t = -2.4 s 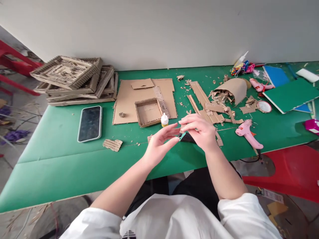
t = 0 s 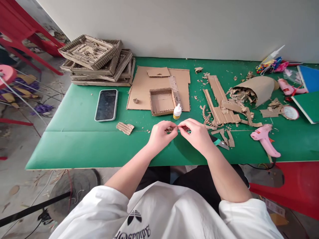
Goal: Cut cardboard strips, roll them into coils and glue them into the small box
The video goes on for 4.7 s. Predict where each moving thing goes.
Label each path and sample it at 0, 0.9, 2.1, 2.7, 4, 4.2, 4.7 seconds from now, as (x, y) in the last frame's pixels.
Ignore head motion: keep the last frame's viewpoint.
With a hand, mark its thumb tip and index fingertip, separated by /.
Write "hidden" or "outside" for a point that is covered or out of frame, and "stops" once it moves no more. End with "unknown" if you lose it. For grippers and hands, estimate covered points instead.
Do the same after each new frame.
left hand: (175, 128)/(177, 130) (173, 127)/(173, 121) (177, 129)/(176, 116) (178, 123)/(171, 114) (179, 126)/(173, 120) (179, 123)/(171, 118) (178, 123)/(169, 120)
right hand: (180, 127)/(178, 129) (186, 124)/(182, 122) (181, 127)/(178, 127) (180, 124)/(178, 123) (181, 124)/(180, 127) (180, 125)/(178, 126) (181, 125)/(178, 125)

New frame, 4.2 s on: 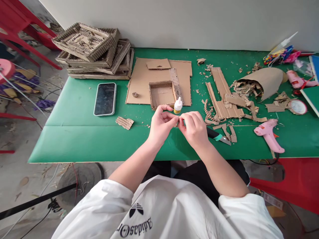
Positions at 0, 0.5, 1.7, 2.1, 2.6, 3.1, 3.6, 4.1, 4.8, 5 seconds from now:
left hand: (180, 118)/(171, 112) (179, 118)/(169, 114) (180, 117)/(170, 114) (179, 118)/(171, 113) (179, 116)/(169, 113) (180, 118)/(173, 113) (180, 118)/(172, 117) (179, 119)/(175, 116) (180, 118)/(173, 113) (180, 120)/(174, 118)

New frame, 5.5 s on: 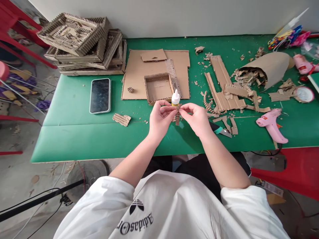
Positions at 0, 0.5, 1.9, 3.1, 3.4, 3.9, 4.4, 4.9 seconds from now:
left hand: (177, 111)/(169, 107) (176, 113)/(170, 114) (178, 109)/(176, 109) (179, 111)/(178, 113) stops

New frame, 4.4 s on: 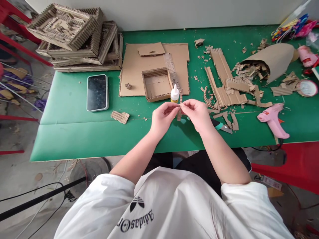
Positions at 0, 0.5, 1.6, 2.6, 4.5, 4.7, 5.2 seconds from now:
light pink hot glue gun: (272, 119) (272, 119) (272, 119) (272, 119) hidden (294, 116) (293, 117)

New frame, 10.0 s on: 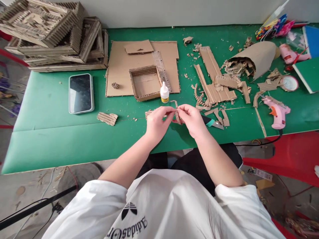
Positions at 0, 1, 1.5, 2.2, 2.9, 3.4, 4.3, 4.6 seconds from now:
narrow corrugated cardboard strip: (177, 114) (177, 114) (172, 111) (170, 111) (178, 81) (182, 85) stops
left hand: (172, 112)/(175, 111) (172, 111)/(175, 113) (172, 106)/(169, 110) (168, 115)/(169, 102) (177, 86)/(178, 82) (178, 89)/(180, 88) (180, 91)/(183, 92) (179, 92)/(184, 85)
right hand: (175, 108)/(177, 113) (177, 108)/(177, 114) (195, 99)/(193, 93) (169, 107)/(171, 106) (184, 84)/(180, 77) (182, 93)/(178, 74) (186, 92)/(182, 80) (189, 90)/(186, 81)

